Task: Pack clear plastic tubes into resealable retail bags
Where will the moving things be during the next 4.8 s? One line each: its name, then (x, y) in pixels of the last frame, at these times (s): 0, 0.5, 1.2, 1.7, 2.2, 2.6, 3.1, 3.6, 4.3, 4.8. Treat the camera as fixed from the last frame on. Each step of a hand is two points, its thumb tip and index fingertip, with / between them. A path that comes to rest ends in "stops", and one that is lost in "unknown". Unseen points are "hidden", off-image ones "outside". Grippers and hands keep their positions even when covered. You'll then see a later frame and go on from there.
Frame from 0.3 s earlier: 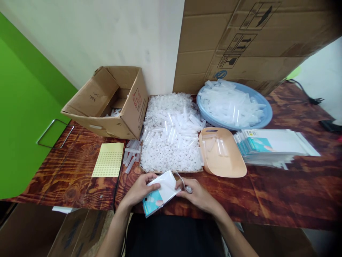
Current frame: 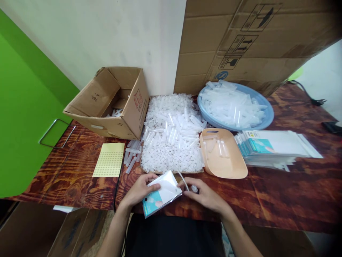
white and teal backing card: (161, 194) (159, 196) (154, 195) (149, 191) (150, 192) (150, 190) (151, 189) (153, 188) stops
clear resealable bag: (164, 193) (161, 194) (157, 194) (152, 190) (153, 191) (153, 189) (154, 188) (155, 187) stops
clear plastic tube: (194, 188) (186, 187) (184, 191) (177, 192) (182, 189) (181, 186) (181, 186) (184, 183) (183, 183) (187, 179)
left hand: (162, 186)/(161, 183) (161, 188)/(160, 184) (153, 186)/(154, 183) (146, 182)/(149, 180) (148, 183)/(150, 181) (149, 179)/(152, 178) (150, 180)/(153, 177) (152, 179)/(153, 177) (155, 177)/(155, 175) (155, 179)/(155, 178)
right hand: (181, 191)/(178, 189) (175, 193)/(175, 196) (171, 192)/(171, 195) (169, 190)/(167, 191) (169, 190)/(168, 191) (169, 189)/(168, 190) (171, 187)/(171, 189) (177, 189)/(170, 187) (172, 187)/(174, 186) (173, 183)/(171, 185)

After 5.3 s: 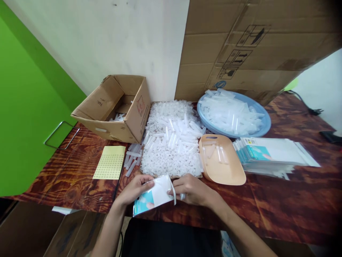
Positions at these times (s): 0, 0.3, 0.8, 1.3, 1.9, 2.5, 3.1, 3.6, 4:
white and teal backing card: (153, 196) (152, 198) (152, 197) (153, 196) (150, 194) (152, 194) (166, 184) (174, 201) (173, 187)
clear resealable bag: (155, 195) (154, 197) (154, 196) (155, 195) (153, 193) (154, 193) (166, 181) (172, 198) (164, 187)
clear plastic tube: (183, 196) (181, 204) (182, 203) (183, 197) (177, 194) (180, 192) (191, 181) (188, 182) (196, 183)
left hand: (155, 183)/(155, 188) (155, 183)/(156, 189) (156, 183)/(156, 189) (156, 183)/(157, 187) (154, 180)/(155, 185) (154, 181)/(155, 186) (157, 178)/(160, 183) (170, 178)/(168, 179) (165, 173)/(162, 177)
right hand: (173, 194)/(169, 200) (173, 197)/(174, 202) (176, 197)/(175, 200) (176, 196)/(172, 198) (173, 192)/(170, 195) (174, 192)/(173, 193) (179, 173)/(177, 170) (175, 180)/(171, 178) (182, 186)/(179, 181)

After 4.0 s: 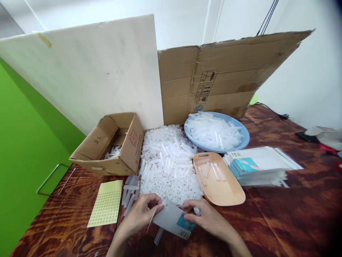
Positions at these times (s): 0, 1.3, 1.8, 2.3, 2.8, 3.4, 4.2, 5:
white and teal backing card: (174, 220) (146, 187) (160, 174) (172, 163) (166, 145) (165, 149) stops
clear resealable bag: (165, 223) hidden hidden hidden (178, 208) stops
clear plastic tube: (197, 211) hidden hidden (192, 162) (175, 146) (172, 148) (173, 149) (170, 151)
left hand: (163, 204)/(161, 209) (137, 181)/(141, 183) unknown

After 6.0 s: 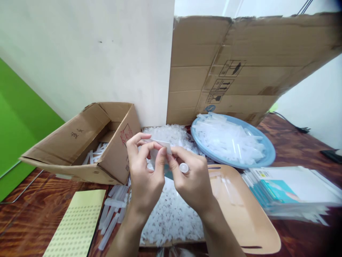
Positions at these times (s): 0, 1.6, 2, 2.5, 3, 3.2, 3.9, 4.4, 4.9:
white and teal backing card: (165, 156) (175, 201) stops
clear plastic tube: (184, 168) hidden (172, 192) (184, 187) (186, 188) (187, 188) (191, 190) (197, 178) (193, 183)
clear plastic tube: hidden hidden (146, 180) (159, 174) (164, 173) (164, 174) (171, 176) (177, 177) (172, 169)
left hand: (163, 149)/(164, 149) (107, 167)/(109, 172) (134, 182)/(138, 188) (151, 176)/(150, 184) (155, 178)/(153, 184) (158, 178)/(154, 177) (168, 180)/(171, 172) (177, 176)/(188, 175) (177, 179)/(174, 173)

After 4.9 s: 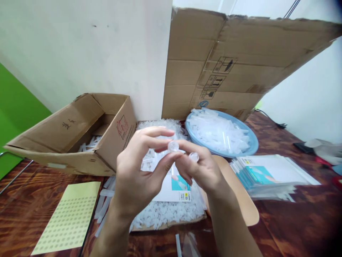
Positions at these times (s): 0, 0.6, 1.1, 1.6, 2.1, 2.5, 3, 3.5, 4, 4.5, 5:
white and teal backing card: (172, 188) (172, 188) (172, 188) (172, 188) (171, 187) (190, 156) (270, 208) (193, 202) (181, 185) (157, 182) (158, 184)
clear resealable bag: (190, 246) (190, 246) (190, 246) (190, 246) (190, 246) (204, 253) outside (149, 191) (139, 182) (152, 181) (156, 187)
clear plastic tube: (193, 157) (195, 164) (193, 162) (183, 153) (169, 169) (257, 167) outside (238, 227) (215, 209) (210, 205) (203, 208)
clear plastic tube: (173, 147) (173, 146) (172, 142) (139, 145) (115, 168) (183, 244) (169, 233) (153, 221) (134, 207) (137, 202) (153, 211)
left hand: (179, 154)/(177, 146) (172, 147)/(170, 141) (177, 141)/(178, 129) (140, 133)/(149, 148) (119, 149)/(126, 154) outside/(195, 246) outside (153, 200)/(144, 201) (154, 186)/(150, 191) (160, 185)/(148, 205) (182, 204)/(175, 218)
right hand: (179, 154)/(162, 149) (170, 158)/(172, 175) (170, 154)/(164, 150) (169, 151)/(168, 155) (171, 178)/(171, 177) (220, 161)/(223, 165) (326, 230)/(315, 205) (216, 217)/(211, 206) (191, 200)/(194, 206) (191, 193)/(193, 195) (186, 206)/(175, 192)

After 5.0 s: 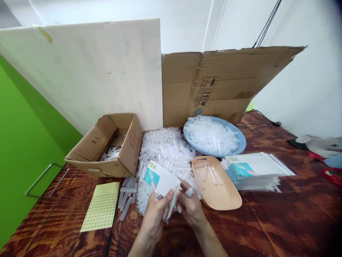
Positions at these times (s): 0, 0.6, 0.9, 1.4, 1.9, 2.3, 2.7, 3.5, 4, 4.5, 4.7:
white and teal backing card: (161, 180) (150, 179) (155, 181) (157, 185) (147, 183) (145, 184) (151, 186) (155, 187) (167, 227) (167, 238) (165, 236)
clear resealable bag: (160, 183) (156, 183) (160, 183) (162, 189) (149, 187) (147, 187) (155, 187) (160, 189) (167, 224) (167, 236) (165, 235)
clear plastic tube: (189, 192) (173, 187) (170, 185) (163, 181) (159, 179) (155, 178) (152, 177) (156, 178) hidden hidden hidden
clear plastic tube: (157, 195) (147, 196) (152, 198) (154, 201) (162, 202) (177, 194) (163, 187) (159, 185) hidden hidden hidden
left hand: (174, 189)/(172, 200) (161, 183)/(158, 188) (165, 187)/(161, 200) (170, 194)/(163, 206) (153, 187)/(158, 186) (153, 187)/(153, 182) (164, 189)/(162, 183) (167, 192)/(167, 194) (156, 214)/(160, 206) (164, 199)/(170, 195) (163, 197)/(166, 198)
right hand: (177, 190)/(172, 184) (177, 195)/(173, 191) (175, 197)/(176, 195) (172, 190)/(180, 194) (161, 205)/(159, 202) (171, 198)/(172, 193) (174, 191)/(169, 178) (186, 184)/(180, 184) (175, 189)/(172, 192) (165, 200)/(161, 205) (163, 202)/(160, 209)

